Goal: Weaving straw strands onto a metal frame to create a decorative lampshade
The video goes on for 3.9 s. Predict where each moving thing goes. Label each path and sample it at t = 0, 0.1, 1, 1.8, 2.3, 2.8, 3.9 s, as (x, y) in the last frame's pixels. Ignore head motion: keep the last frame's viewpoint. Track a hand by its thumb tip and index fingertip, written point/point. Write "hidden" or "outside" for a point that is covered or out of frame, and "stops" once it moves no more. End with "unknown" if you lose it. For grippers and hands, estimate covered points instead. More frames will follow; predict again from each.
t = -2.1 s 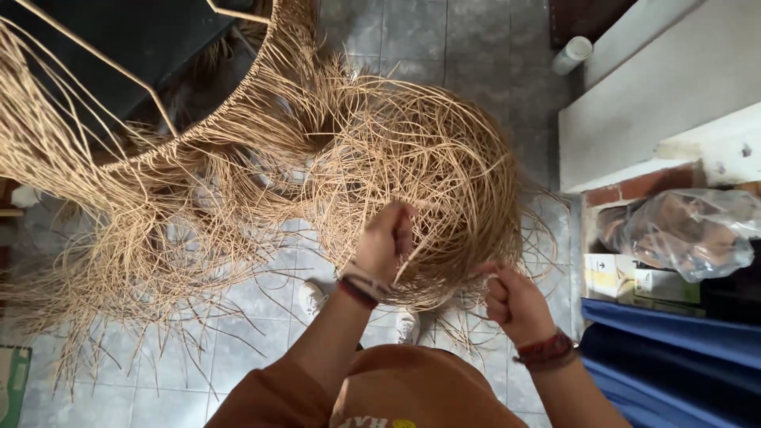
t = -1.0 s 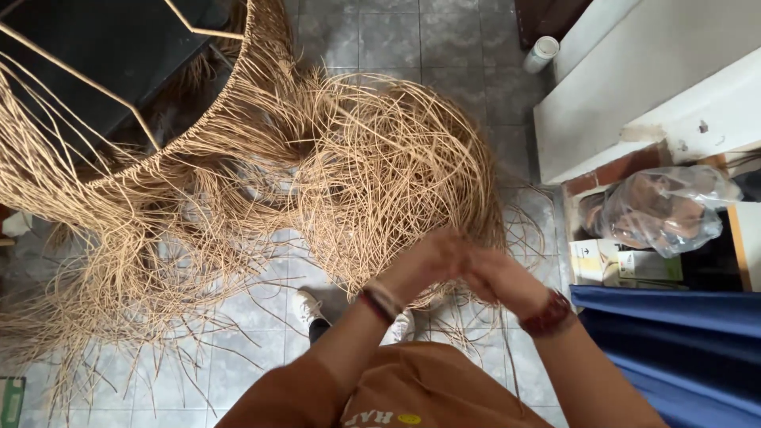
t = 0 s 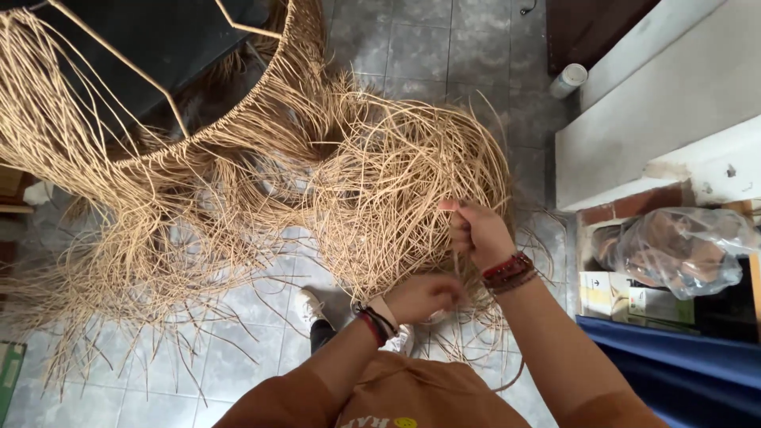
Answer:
thin bunch of tan straw strands: (458, 259) (459, 244) (465, 224) (494, 225) (500, 226) (484, 218) (498, 247)
left hand: (455, 299)/(462, 299) (452, 271)/(457, 264) (429, 153)/(440, 156) (494, 206)/(505, 211) (493, 202)/(500, 205) (491, 216)/(492, 230) (424, 172)/(444, 170)
right hand: (459, 208)/(441, 207) (455, 218)/(443, 224) (487, 256)/(474, 256) (495, 226)/(480, 231) (504, 223)/(484, 220) (476, 229)/(468, 223) (542, 286)/(528, 294)

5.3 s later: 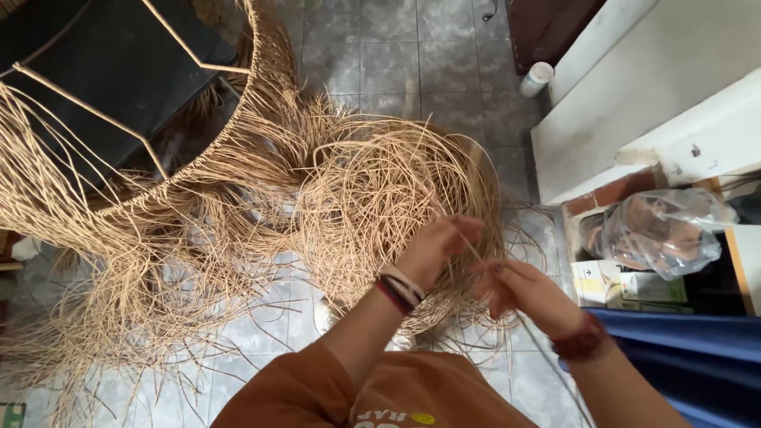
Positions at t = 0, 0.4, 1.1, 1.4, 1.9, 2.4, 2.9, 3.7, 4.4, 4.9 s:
thin bunch of tan straw strands: (480, 258) (465, 274) (466, 261) (457, 282) (445, 283) (409, 326) (312, 313) (160, 337) (108, 301) (122, 213)
left hand: (460, 219)/(474, 225) (420, 204)/(432, 213) (448, 228)/(467, 224) (428, 229)/(452, 216) (367, 229)/(399, 241) (345, 332)/(257, 307) (222, 395)/(202, 366) (146, 371)/(145, 381) (52, 373)/(60, 372) (97, 262)/(100, 279)
right hand: (496, 270)/(477, 279) (492, 290)/(484, 311) (469, 273)/(454, 276) (480, 307)/(464, 324) (497, 310)/(474, 317) (443, 335)/(438, 328) (390, 287)/(378, 277) (192, 312)/(177, 308) (166, 250)/(175, 252) (156, 180)/(150, 179)

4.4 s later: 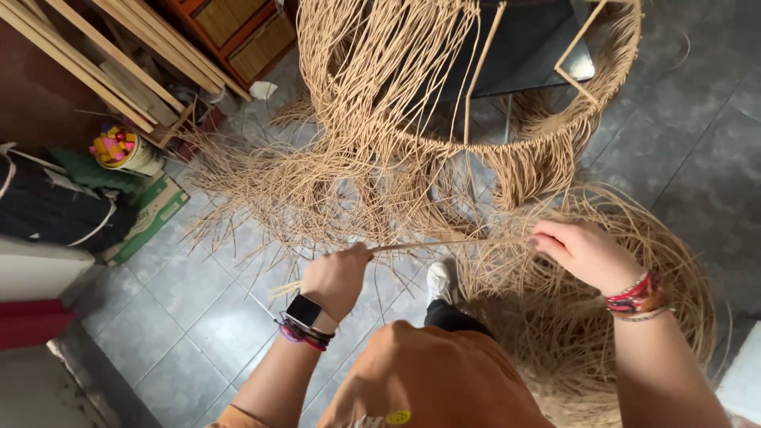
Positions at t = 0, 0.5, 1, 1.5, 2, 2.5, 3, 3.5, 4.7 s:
thin bunch of tan straw strands: (446, 243) (488, 174) (466, 150) (453, 143) (462, 112) (471, 79) (546, 18) (477, 39) (494, 36)
left hand: (364, 261)/(362, 261) (434, 195)/(426, 209) (388, 164)/(390, 159) (389, 153)/(379, 158) (400, 113)/(402, 116) (390, 84)/(392, 85) (534, 35)/(532, 24) (482, 62)/(478, 66) (504, 45)/(501, 35)
right hand: (532, 245)/(531, 249) (547, 174)/(533, 165) (549, 153)/(531, 149) (521, 154)/(512, 150) (525, 124)/(519, 124) (559, 81)/(537, 74) outside (483, 11)/(480, 6) (506, 48)/(499, 53)

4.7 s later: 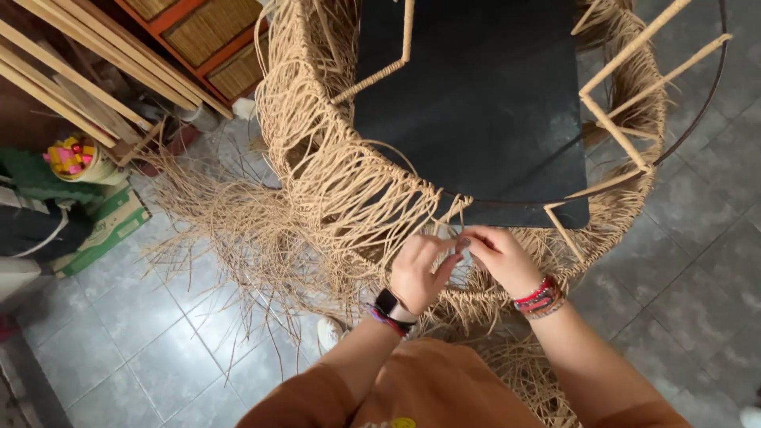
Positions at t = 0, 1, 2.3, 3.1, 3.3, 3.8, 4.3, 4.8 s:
thin bunch of tan straw strands: (452, 228) (444, 241) (433, 244) (437, 223) (434, 228) (434, 235) (430, 230) (441, 206)
left hand: (457, 254)/(454, 242) (435, 256)/(448, 271) (438, 293)/(449, 301) (439, 264)/(452, 264) (447, 287)/(440, 304) (432, 309)/(437, 322) (429, 246)/(432, 223) (440, 172)/(434, 175)
right hand: (466, 240)/(458, 240) (458, 235)/(457, 231) (449, 237)/(446, 233) (449, 235)/(445, 231) (449, 235)/(443, 228) (440, 232)/(435, 228) (438, 236)/(432, 236) (458, 232)/(440, 229)

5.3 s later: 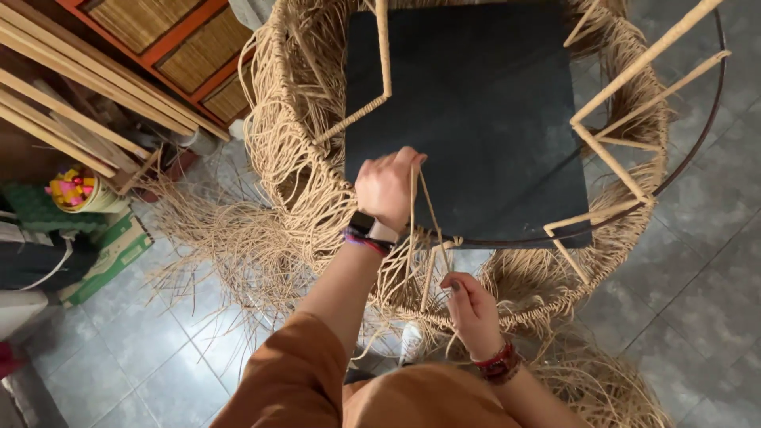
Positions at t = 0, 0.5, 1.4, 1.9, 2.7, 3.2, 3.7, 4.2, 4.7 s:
thin bunch of tan straw strands: (435, 226) (428, 240) (427, 247) hidden hidden hidden hidden hidden hidden
left hand: (420, 156)/(409, 169) (404, 250)/(411, 249) (422, 296)/(439, 269) (357, 382)/(370, 371) outside outside outside outside outside
right hand: (452, 289)/(439, 291) (432, 307)/(424, 313) (442, 233)/(438, 228) outside/(472, 415) outside outside outside outside outside

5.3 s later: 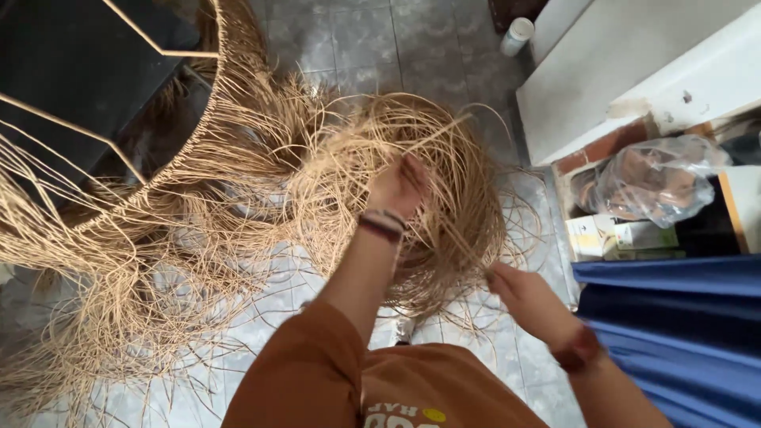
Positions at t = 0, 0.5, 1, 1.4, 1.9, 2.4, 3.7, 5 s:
thin bunch of tan straw strands: (461, 240) (457, 223) (452, 246) (461, 256) (457, 207) (333, 270) (146, 302) outside
left hand: (398, 159)/(406, 162) (425, 184)/(443, 190) (474, 271)/(476, 292) (371, 189)/(388, 177) (455, 294)/(460, 302) (285, 240)/(307, 228) (53, 364)/(22, 331) outside
right hand: (486, 279)/(484, 281) (467, 244)/(463, 259) (449, 227)/(433, 227) (509, 272)/(497, 284) (450, 203)/(430, 214) (352, 279)/(364, 307) (170, 303)/(190, 309) (0, 119)/(15, 120)

